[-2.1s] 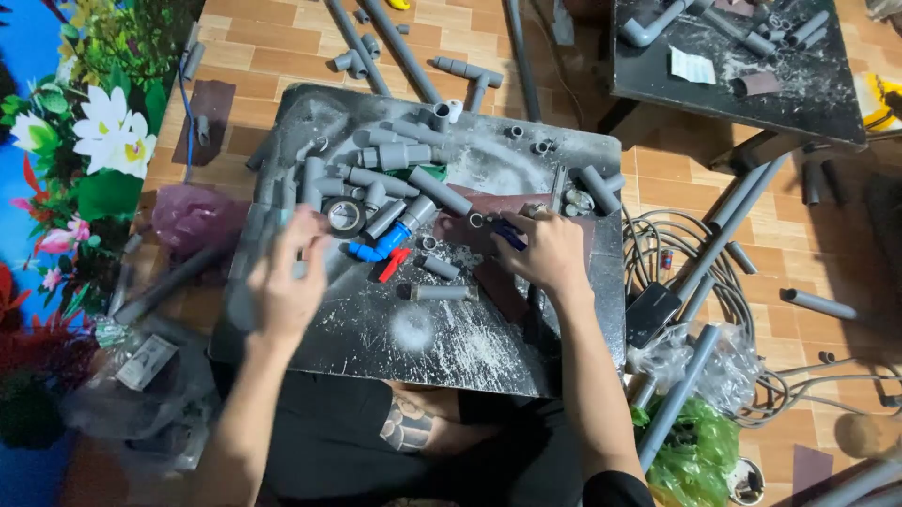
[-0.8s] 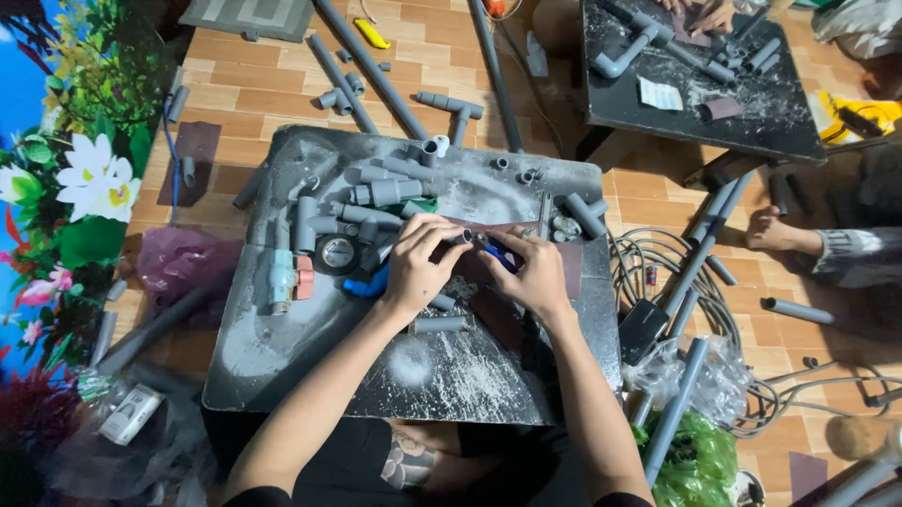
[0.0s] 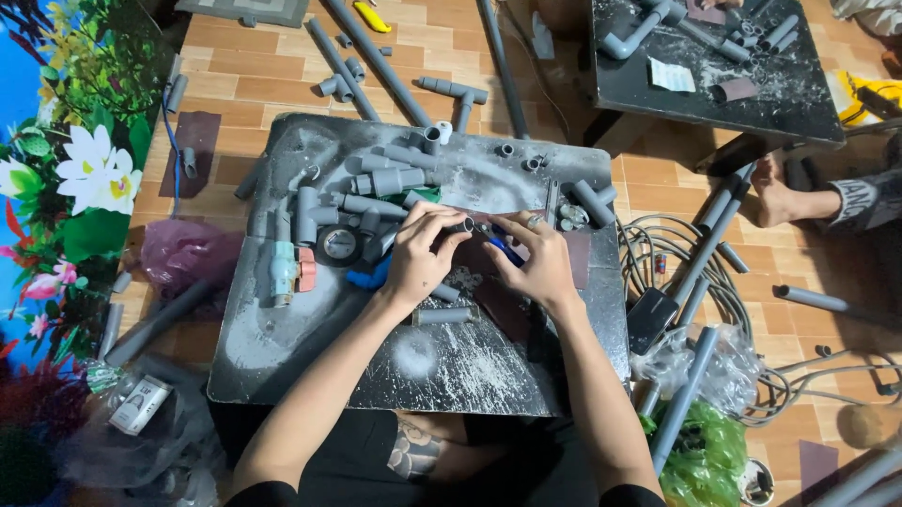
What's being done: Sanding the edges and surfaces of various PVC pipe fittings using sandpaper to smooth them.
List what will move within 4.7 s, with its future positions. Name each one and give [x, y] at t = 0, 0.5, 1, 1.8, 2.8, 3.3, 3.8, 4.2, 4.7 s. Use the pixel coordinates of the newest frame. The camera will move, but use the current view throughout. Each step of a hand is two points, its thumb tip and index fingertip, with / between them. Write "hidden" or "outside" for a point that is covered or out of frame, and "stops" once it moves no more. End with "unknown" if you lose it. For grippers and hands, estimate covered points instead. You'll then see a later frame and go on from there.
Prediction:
blue-handled cutting pliers: [502, 246] [501, 246] [501, 247] [501, 247] [499, 248] [507, 242] [510, 240] [524, 238] [478, 221]
small gray PVC ring: [467, 225] [460, 222] [459, 220] [461, 223] [459, 226] [446, 223] [448, 226] [449, 230] [453, 232]
left hand: [474, 228]/[467, 218] [464, 225]/[462, 212] [464, 223]/[459, 211] [469, 227]/[459, 220] [468, 228]/[456, 221] [462, 225]/[454, 209] [466, 225]/[445, 224] [469, 231]/[455, 223] [483, 262]/[478, 252]
right hand: [488, 244]/[487, 218] [485, 246]/[487, 219] [487, 246]/[490, 223] [485, 243]/[487, 220] [486, 246]/[485, 223] [495, 241]/[499, 212] [498, 241]/[502, 219] [511, 239]/[520, 228] [454, 234]/[466, 208]

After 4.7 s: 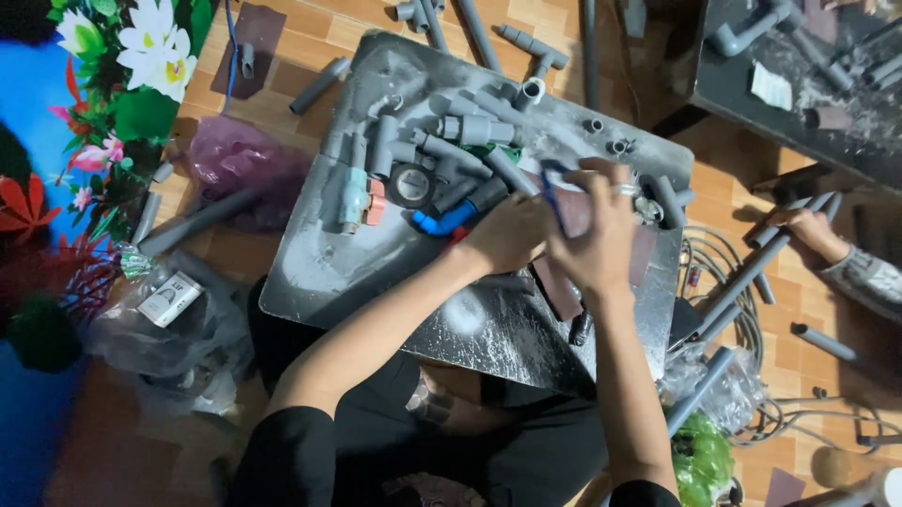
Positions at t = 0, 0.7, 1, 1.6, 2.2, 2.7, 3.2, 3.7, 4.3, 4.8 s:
blue-handled cutting pliers: [554, 194] [405, 189] stops
small gray PVC ring: [533, 201] [536, 205] [537, 207] [587, 219] hidden hidden [586, 220] [585, 220] [558, 238] [567, 234]
left hand: [545, 237]/[542, 227] [527, 201]/[535, 192] [538, 210]/[551, 194] [540, 229]/[545, 207] [541, 231]/[538, 211] stops
right hand: [542, 203]/[567, 179] [477, 195]/[467, 196] [566, 203]/[572, 197] [567, 218]/[567, 200] [565, 227]/[571, 206] [572, 219]/[578, 204] [570, 219]/[575, 206] [572, 218]/[575, 209] [544, 234]/[551, 227] [548, 232]/[555, 221]

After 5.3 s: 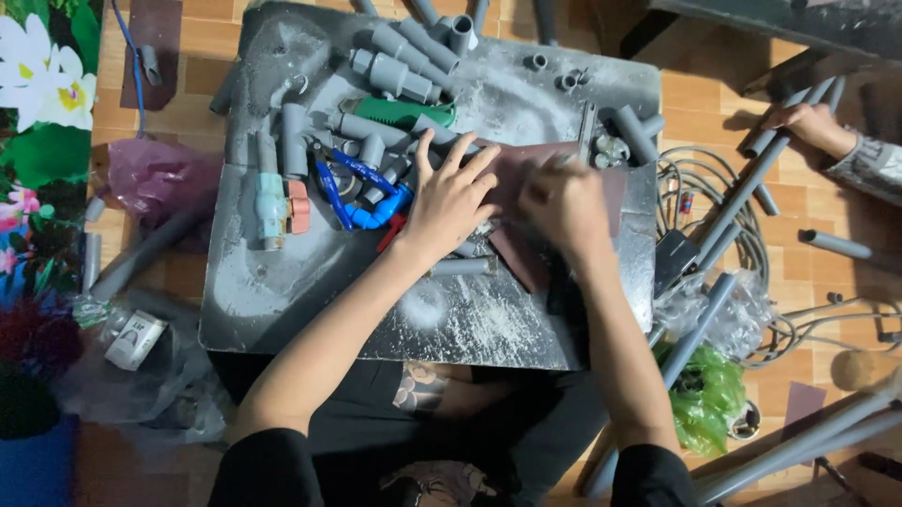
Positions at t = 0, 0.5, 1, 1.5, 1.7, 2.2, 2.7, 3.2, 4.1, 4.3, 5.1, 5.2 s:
right hand: [520, 195]/[529, 182] [528, 181]/[531, 173] [538, 179]/[536, 173] [530, 180]/[531, 174] [513, 191]/[511, 189] [511, 194]/[510, 188] [522, 189]/[519, 177] [527, 175]/[533, 167] [525, 191]/[530, 181] [526, 183]/[533, 172] [512, 205]/[510, 194] [526, 191]/[530, 178]

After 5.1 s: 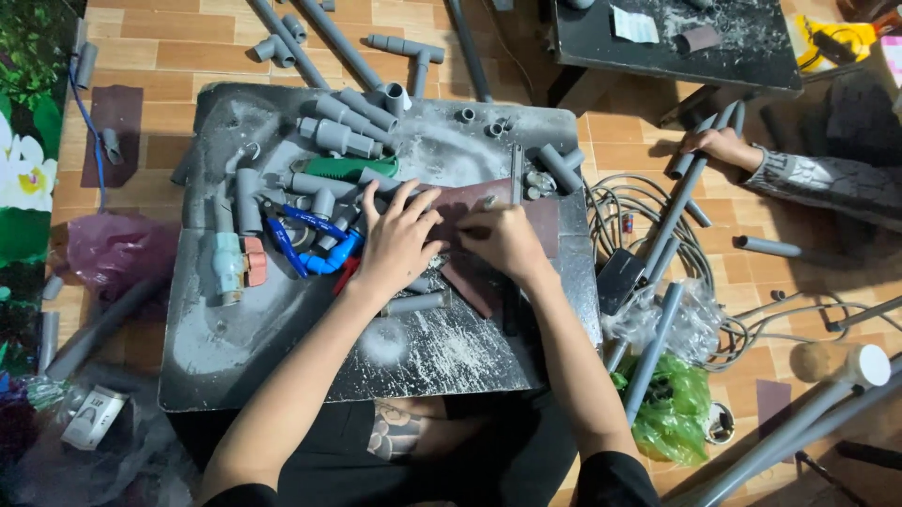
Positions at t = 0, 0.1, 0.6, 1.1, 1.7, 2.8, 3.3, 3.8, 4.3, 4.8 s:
small gray PVC ring: [476, 232] [488, 220] [481, 228] hidden hidden [496, 218] [491, 230] [491, 221] [487, 217] [485, 216]
maroon sandpaper sheet: [459, 210] [459, 210] [459, 210] [462, 212] [462, 213] [462, 212] [463, 211] [466, 207] [481, 211] [483, 206]
left hand: [439, 240]/[436, 223] [446, 242]/[437, 222] [447, 240]/[436, 222] [446, 241]/[436, 220] [445, 239]/[434, 221] [446, 238]/[437, 220] [448, 238]/[439, 221] [450, 240]/[442, 217] [464, 209]/[473, 192] [472, 215]/[474, 190]
right hand: [462, 238]/[460, 228] [474, 224]/[476, 212] [464, 230]/[467, 225] [481, 212]/[488, 206] [477, 211]/[488, 206] [480, 221]/[486, 210] [474, 237]/[478, 228] [474, 224]/[480, 216] [482, 210]/[490, 211] [472, 222]/[481, 201]

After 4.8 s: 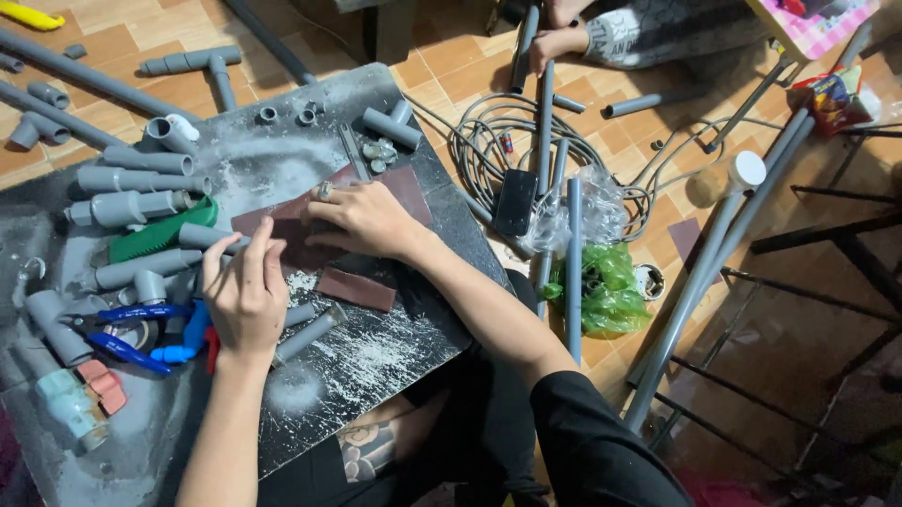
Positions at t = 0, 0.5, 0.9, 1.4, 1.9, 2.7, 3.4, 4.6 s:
small gray PVC ring: [318, 225] [317, 225] [314, 225] [312, 226] [300, 232] [295, 242] hidden [266, 260]
left hand: [280, 240]/[265, 215] [267, 238]/[261, 228] [271, 233]/[260, 235] [273, 244]/[276, 238] [260, 240]/[260, 235] [283, 244]/[278, 246] [275, 252]/[271, 257] [264, 261]/[267, 269]
right hand: [307, 238]/[305, 213] [306, 235]/[313, 216] [299, 238]/[316, 220] [302, 235]/[313, 218] [293, 241]/[303, 226] [290, 253]/[286, 235] [290, 254]/[264, 232] [295, 256]/[266, 236]

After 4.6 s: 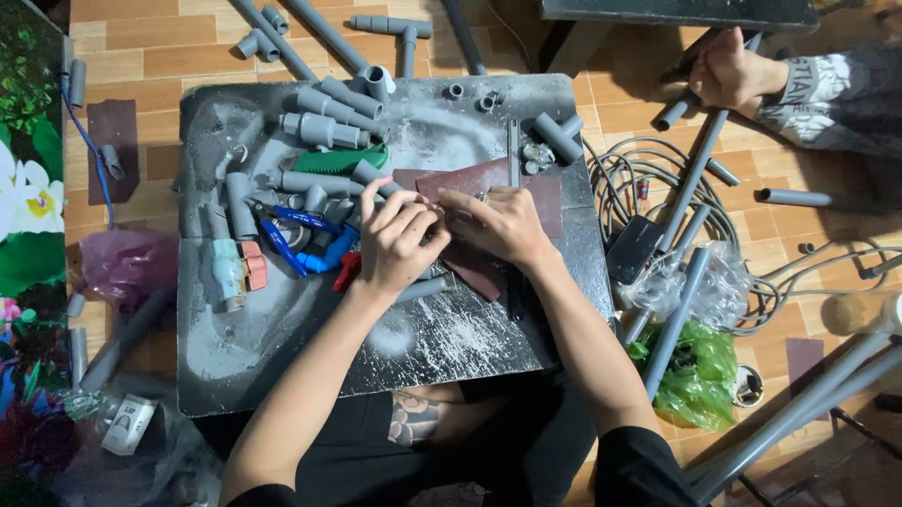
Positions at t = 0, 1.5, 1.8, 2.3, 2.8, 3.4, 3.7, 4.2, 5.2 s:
left hand: [438, 210]/[437, 217] [434, 196]/[436, 201] [441, 199]/[435, 207] [440, 210]/[442, 192] [438, 204]/[438, 197] [440, 202]/[438, 204] [439, 201]/[436, 205] [436, 205]/[431, 204] [438, 214]/[443, 212]
right hand: [453, 215]/[444, 190] [470, 193]/[465, 182] [452, 207]/[452, 204] [456, 213]/[450, 200] [453, 207]/[458, 202] [452, 203]/[457, 194] [450, 203]/[454, 201] [456, 198]/[454, 198] [450, 218]/[459, 219]

